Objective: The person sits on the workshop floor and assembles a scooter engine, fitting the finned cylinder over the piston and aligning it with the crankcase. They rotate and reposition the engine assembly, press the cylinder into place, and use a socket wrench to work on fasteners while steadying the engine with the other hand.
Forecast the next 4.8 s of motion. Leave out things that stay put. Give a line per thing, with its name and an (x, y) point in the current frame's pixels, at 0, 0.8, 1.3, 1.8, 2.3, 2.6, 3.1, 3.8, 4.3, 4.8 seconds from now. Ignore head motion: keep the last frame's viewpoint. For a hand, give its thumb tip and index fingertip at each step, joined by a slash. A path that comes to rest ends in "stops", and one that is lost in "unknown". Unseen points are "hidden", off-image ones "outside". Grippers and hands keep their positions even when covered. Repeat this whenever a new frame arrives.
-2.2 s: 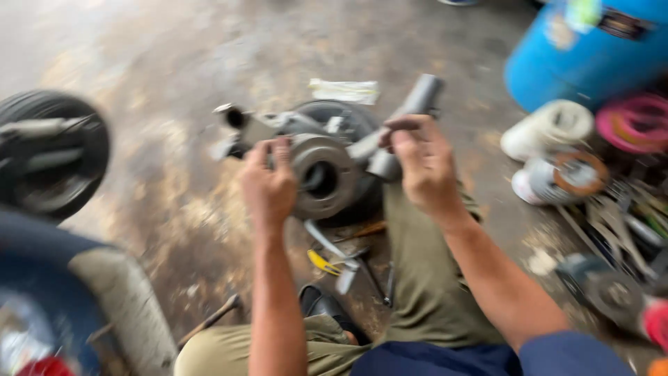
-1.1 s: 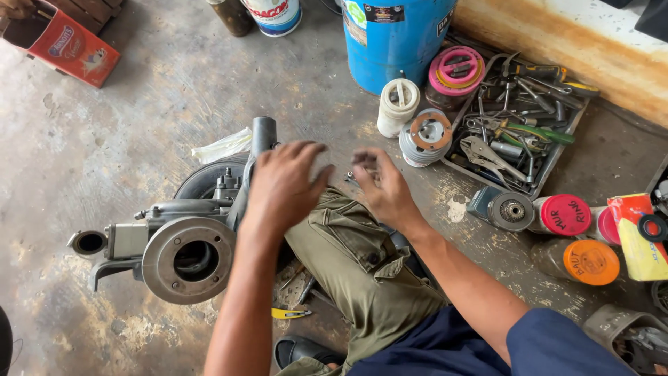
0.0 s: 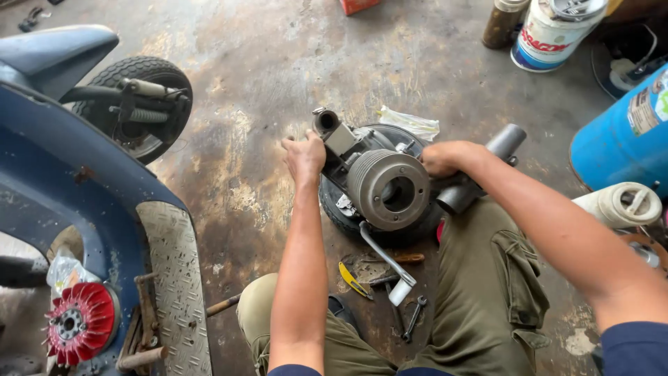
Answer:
scooter engine with finned cylinder: (371, 172) (397, 197) (386, 154) (379, 153) (377, 164) (373, 166) (377, 163) (375, 155) (376, 142) (384, 139)
left hand: (311, 129)/(292, 136) (355, 147)/(353, 155) (367, 120)/(348, 121) (364, 139)/(351, 136) (314, 156)/(323, 148) (335, 194)/(338, 191) (355, 189)/(352, 190) (348, 177)/(345, 176) (346, 181)/(341, 178) (351, 181)/(344, 173)
right hand: (416, 164)/(426, 164) (450, 225)/(446, 214) (428, 192)/(418, 177) (413, 198)/(408, 182) (430, 189)/(422, 183) (409, 207)/(409, 186) (399, 210)/(404, 190) (391, 198)/(403, 173) (394, 198)/(411, 170) (401, 197)/(411, 171)

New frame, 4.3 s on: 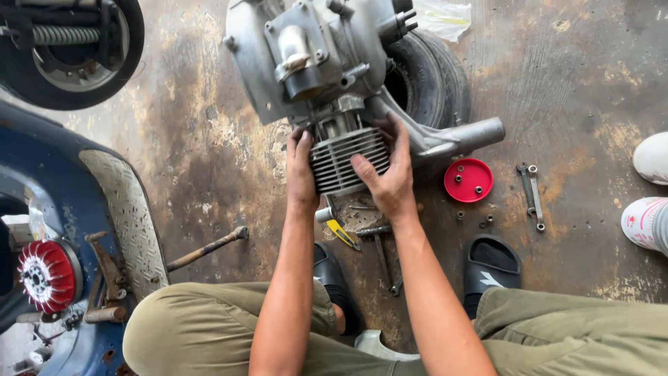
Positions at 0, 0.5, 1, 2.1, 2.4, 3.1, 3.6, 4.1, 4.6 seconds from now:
scooter engine with finned cylinder: (329, 78) (348, 70) (335, 88) (338, 93) (334, 91) (333, 87) (333, 88) (334, 100) (325, 91)
left hand: (307, 133)/(308, 125) (316, 131)/(313, 117) (295, 161)/(291, 145) (314, 165)/(321, 154) (321, 164)/(332, 152) (297, 163)/(310, 134) (292, 163)/(309, 135) (298, 156)/(312, 125) (298, 153)/(313, 122)
right hand: (352, 160)/(386, 114) (365, 156)/(393, 111) (356, 171)/(400, 114) (367, 162)/(375, 123) (371, 167)/(374, 129) (428, 137)/(404, 121) (423, 128)/(396, 118) (418, 117)/(388, 110) (417, 111)/(388, 106)

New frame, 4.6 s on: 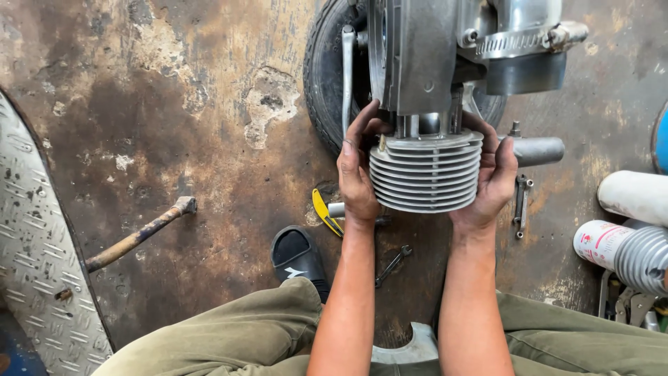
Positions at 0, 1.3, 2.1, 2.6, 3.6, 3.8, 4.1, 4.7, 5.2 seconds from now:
scooter engine with finned cylinder: (433, 78) (441, 68) (446, 67) (445, 65) (448, 53) stops
left hand: (347, 146)/(376, 104) (354, 145)/(379, 106) (357, 145)/(381, 108) (357, 144)/(380, 107) (361, 143)/(385, 98) (356, 141)/(389, 97) (356, 140)/(389, 98) (359, 142)/(388, 102) (358, 142)/(386, 103)
right hand: (514, 147)/(474, 120) (516, 147)/(476, 120) (510, 151)/(472, 124) (506, 152)/(470, 127) (492, 152)/(474, 122) (495, 150)/(468, 121) (495, 152)/(466, 124) (487, 162)/(461, 139) (499, 155)/(458, 137)

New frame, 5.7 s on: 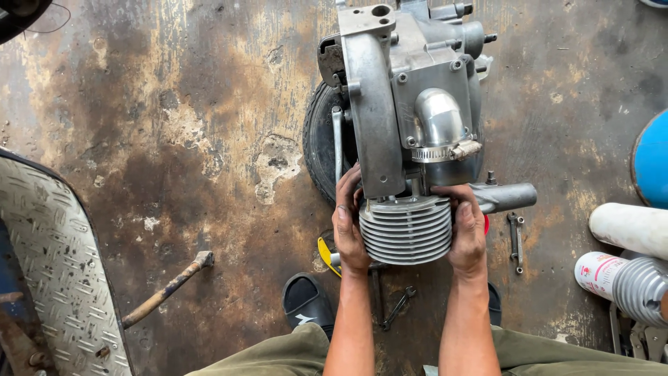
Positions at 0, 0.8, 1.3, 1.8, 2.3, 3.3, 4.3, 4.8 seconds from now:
scooter engine with finned cylinder: (411, 125) (417, 139) (423, 155) (425, 163) (425, 154) (421, 159) (434, 170) (424, 164)
left hand: (342, 207)/(366, 169) (341, 210)/(364, 171) (346, 204)/(368, 174) (357, 207)/(361, 166) (370, 174)/(371, 169) (376, 176)/(372, 188) (396, 183)/(370, 194) (394, 185)/(366, 191)
right hand: (467, 204)/(433, 189) (479, 207)/(449, 176) (460, 215)/(455, 187) (451, 218)/(449, 187) (446, 216)/(448, 184) (440, 216)/(441, 190) (435, 221)/(437, 192) (431, 219)/(434, 191)

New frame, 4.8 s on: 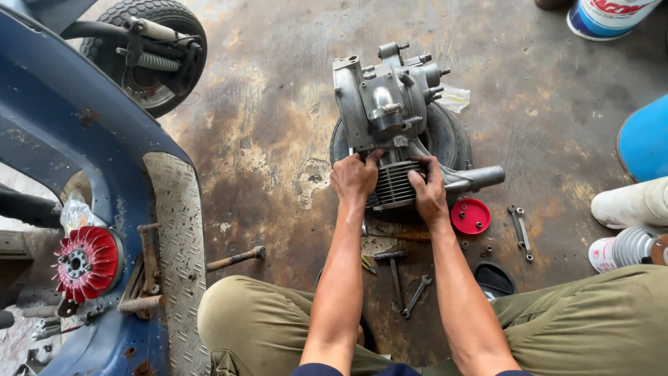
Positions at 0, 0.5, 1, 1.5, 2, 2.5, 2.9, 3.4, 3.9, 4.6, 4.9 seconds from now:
left hand: (382, 151)/(369, 167) (381, 154)/(368, 167) (386, 151)/(371, 165) (379, 148)/(367, 163) (383, 150)/(370, 166) (385, 154)/(371, 168) (332, 147)/(349, 152) (330, 168)/(340, 174) (338, 174)/(347, 182) (337, 145)/(345, 148) (357, 110)/(343, 114)
right hand: (412, 172)/(415, 159) (419, 168)/(413, 154) (432, 163)/(418, 150) (428, 169)/(416, 162) (429, 171)/(416, 162) (427, 173)/(417, 163) (483, 159)/(469, 158) (514, 179)/(527, 180) (474, 187)/(484, 184) (482, 181)/(490, 194) (480, 171)/(476, 182)

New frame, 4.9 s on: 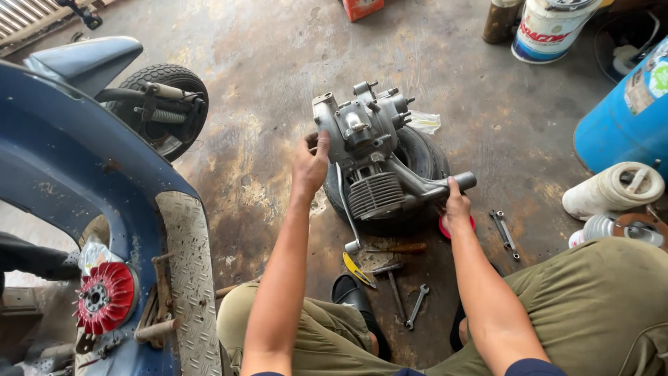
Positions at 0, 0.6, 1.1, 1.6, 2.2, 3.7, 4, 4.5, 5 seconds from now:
scooter engine with finned cylinder: (363, 146) (360, 127) (353, 140) (354, 163) (366, 157) (337, 145) (332, 138) (311, 131) (300, 124)
left hand: (327, 132)/(318, 138) (332, 119)/(328, 133) (321, 112)/(322, 124) (323, 122)/(321, 133) (342, 102)/(343, 111) (324, 138)/(309, 131) (326, 131)/(310, 125) (352, 130)/(341, 116) (400, 182)/(398, 146)
right hand: (450, 174)/(450, 186) (454, 167)/(449, 172) (462, 150)/(458, 160) (449, 160)/(454, 173) (448, 160)/(461, 137) (439, 161)/(450, 122) (443, 152)/(449, 119) (426, 150)/(437, 117) (432, 146)/(439, 118)

